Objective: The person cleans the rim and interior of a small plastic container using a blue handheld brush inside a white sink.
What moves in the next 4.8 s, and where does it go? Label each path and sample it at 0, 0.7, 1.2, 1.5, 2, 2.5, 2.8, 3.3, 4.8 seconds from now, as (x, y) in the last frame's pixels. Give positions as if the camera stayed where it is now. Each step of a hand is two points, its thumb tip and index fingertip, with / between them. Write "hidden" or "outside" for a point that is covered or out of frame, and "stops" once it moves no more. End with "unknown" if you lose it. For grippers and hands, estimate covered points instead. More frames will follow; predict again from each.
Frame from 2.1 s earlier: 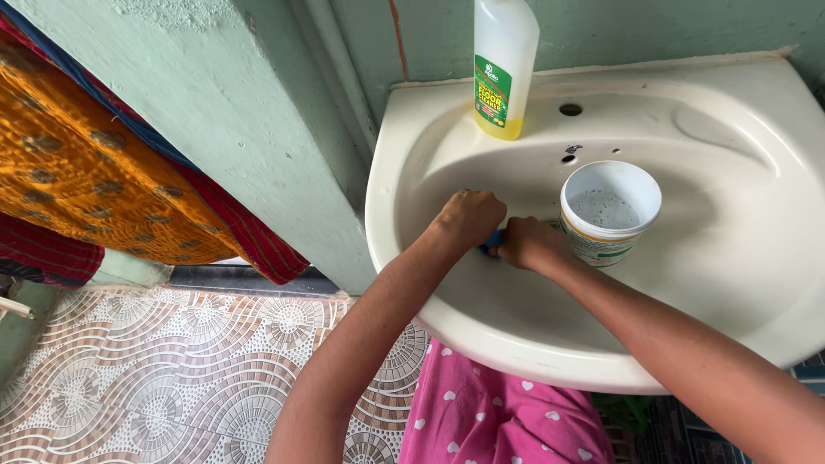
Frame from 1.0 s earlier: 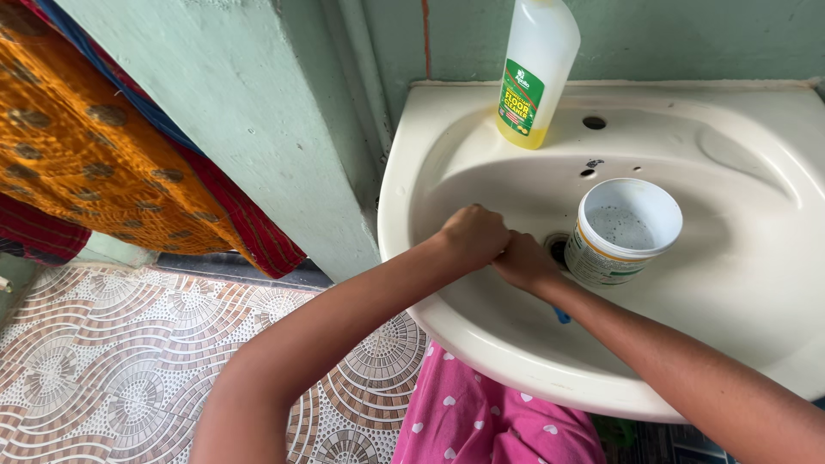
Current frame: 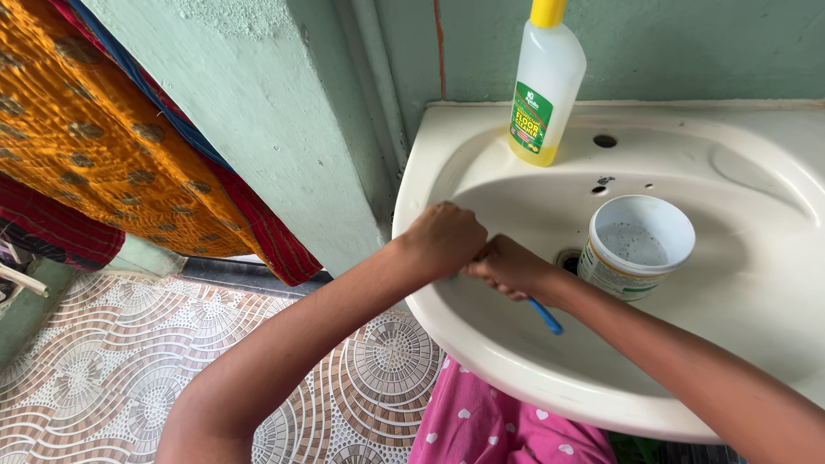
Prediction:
blue handheld scrub brush: (514, 287) (534, 278) (531, 284) (542, 272) (669, 217) (714, 225) (667, 241) (719, 206) (538, 206)
left hand: (466, 248)/(460, 248) (504, 268)/(499, 267) (485, 275)/(489, 281) (504, 254)/(506, 254) (525, 231)/(584, 195) (592, 244)/(632, 202) (599, 238)/(601, 201) (587, 220)/(592, 205) (492, 214)/(463, 119)
right hand: (462, 270)/(480, 278) (506, 270)/(522, 277) (507, 275)/(521, 278) (533, 271)/(530, 264) (612, 213)/(624, 198) (683, 219)/(683, 211) (647, 239)/(638, 232) (651, 200)/(680, 189) (495, 212)/(508, 215)

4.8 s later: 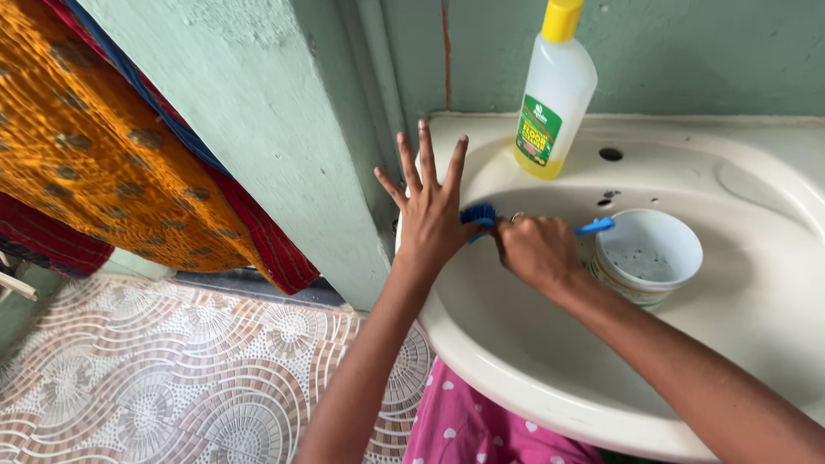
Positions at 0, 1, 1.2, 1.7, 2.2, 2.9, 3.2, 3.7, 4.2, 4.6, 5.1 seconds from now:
blue handheld scrub brush: (539, 228) (553, 233) (549, 237) (544, 234) (539, 237) (537, 237) (530, 231) (532, 226) (539, 236) (531, 234) (570, 213)
left hand: (493, 236)/(465, 141) (479, 219)/(484, 211) (477, 247)/(478, 244) (462, 242)/(469, 239) (470, 215)/(461, 216) (473, 211)/(460, 217) (468, 208)/(457, 216) (477, 217)/(462, 218) (478, 203)/(457, 214) (483, 207)/(472, 211) (476, 215)/(490, 201)
right hand: (495, 233)/(508, 236) (511, 233)/(525, 241) (513, 242)/(522, 251) (505, 242)/(509, 249) (503, 245)/(507, 251) (514, 250)/(515, 256) (488, 240)/(500, 243) (485, 235)/(497, 235) (504, 248)/(511, 253) (476, 237)/(486, 243) (515, 212)/(535, 218)

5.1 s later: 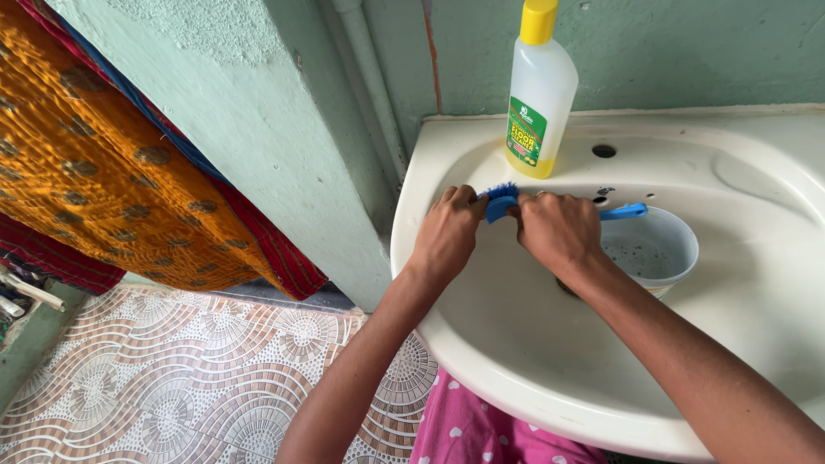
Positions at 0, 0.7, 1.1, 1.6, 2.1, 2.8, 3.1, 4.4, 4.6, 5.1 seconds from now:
blue handheld scrub brush: (565, 210) (557, 219) (557, 231) (547, 236) (581, 201) (718, 215) (722, 225) (674, 243) (697, 226) (705, 201)
left hand: (471, 215)/(484, 201) (474, 228)/(477, 228) (482, 247)/(485, 248) (476, 250)/(479, 251) (509, 222)/(497, 205) (526, 232)/(519, 211) (512, 224)/(507, 210) (504, 222)/(499, 212) (493, 218)/(494, 206) (486, 210)/(485, 198)
right hand: (511, 211)/(530, 216) (507, 225)/(523, 227) (526, 241)/(526, 245) (520, 250)/(524, 257) (530, 207)/(540, 205) (669, 238)/(675, 210) (700, 241)/(694, 226) (644, 256)/(646, 255) (661, 242)/(667, 239) (634, 208)/(662, 196)

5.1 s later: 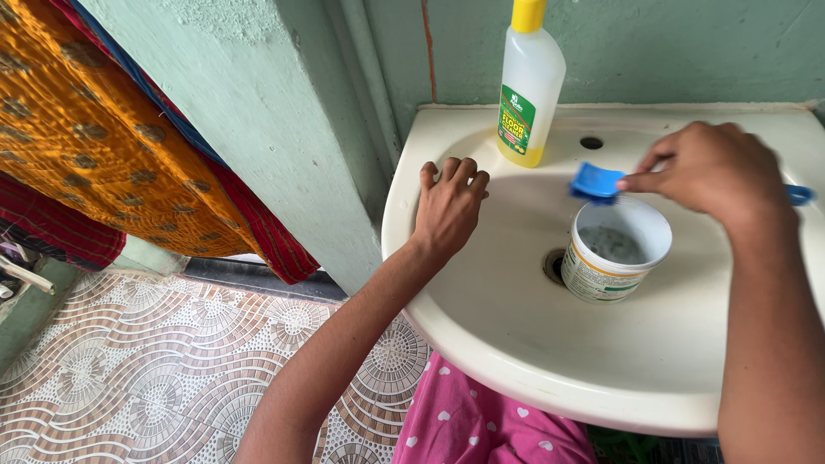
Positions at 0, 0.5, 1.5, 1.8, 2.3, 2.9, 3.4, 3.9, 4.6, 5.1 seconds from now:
blue handheld scrub brush: (692, 188) (569, 184) (593, 185) (544, 199) (560, 205) (539, 208) (539, 214) (547, 221) (541, 215) (548, 222)
left hand: (481, 194)/(481, 182) (497, 214)/(476, 150) (494, 220)/(482, 144) (494, 220)/(482, 144) (479, 216)/(468, 141) (470, 211)/(468, 141) (472, 220)/(468, 143) (475, 227)/(474, 152) stops
right hand: (625, 195)/(652, 183) (547, 197)/(546, 198) (553, 196)/(557, 194) (511, 207)/(518, 210) (538, 219)/(535, 220) (518, 216)/(516, 218) (522, 224)/(519, 222) (531, 233)/(526, 233) (520, 229)/(517, 225) (524, 235)/(522, 230)

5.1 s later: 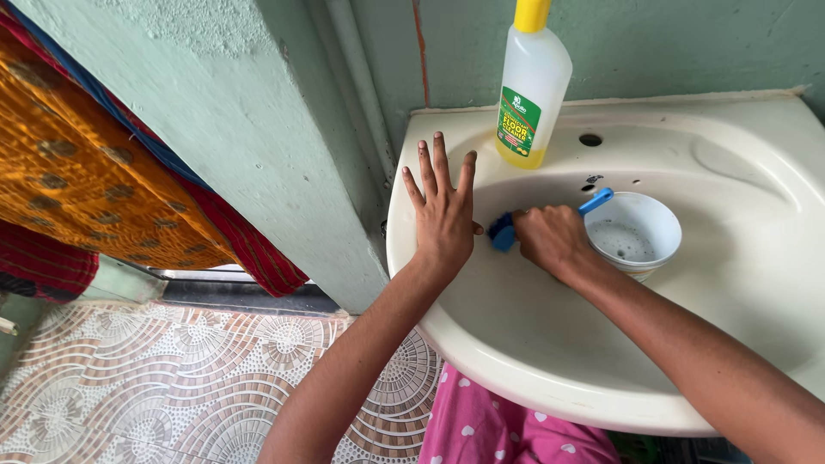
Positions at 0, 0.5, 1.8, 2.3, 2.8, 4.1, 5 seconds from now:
blue handheld scrub brush: (552, 220) (543, 211) (550, 195) (556, 212) (558, 193) (573, 183) (547, 197)
left hand: (477, 230)/(469, 153) (474, 220)/(474, 153) (488, 226)/(481, 152) (486, 242)/(490, 158) (501, 221)/(496, 149) (515, 212)/(463, 138) (494, 238)/(467, 132)
right hand: (528, 235)/(525, 230) (509, 221)/(517, 221) (522, 213)/(525, 217) (536, 231)/(536, 236) (513, 209)/(530, 216) (530, 198)/(544, 200) (517, 208)/(520, 213)

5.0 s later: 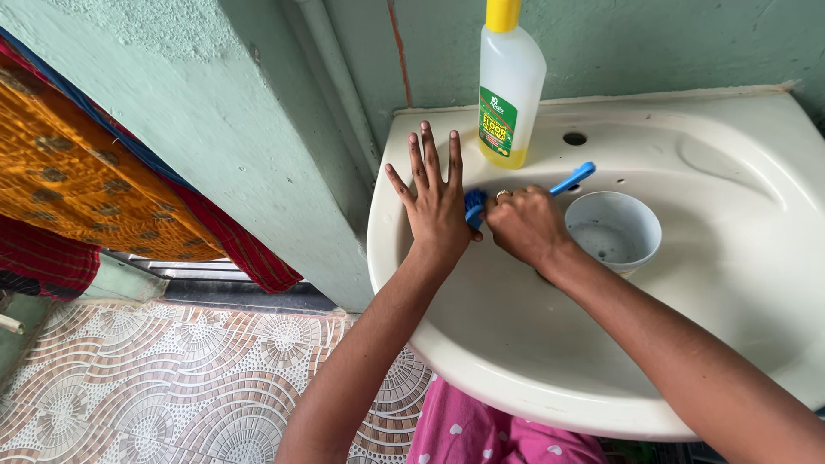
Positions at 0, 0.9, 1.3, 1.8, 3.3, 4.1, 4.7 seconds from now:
blue handheld scrub brush: (530, 200) (528, 208) (552, 224) (536, 257) (520, 278) (507, 285) (512, 270)
left hand: (478, 241)/(449, 136) (465, 222)/(462, 133) (472, 232)/(453, 135) (478, 201)/(426, 130) (473, 209)/(429, 136) (471, 185)/(428, 139) (461, 182)/(431, 139)
right hand: (500, 211)/(504, 215) (507, 224)/(509, 233) (528, 237)/(529, 245) (516, 260)/(512, 238) (503, 261)/(506, 262) (483, 263)/(486, 270) (483, 256)/(485, 251)

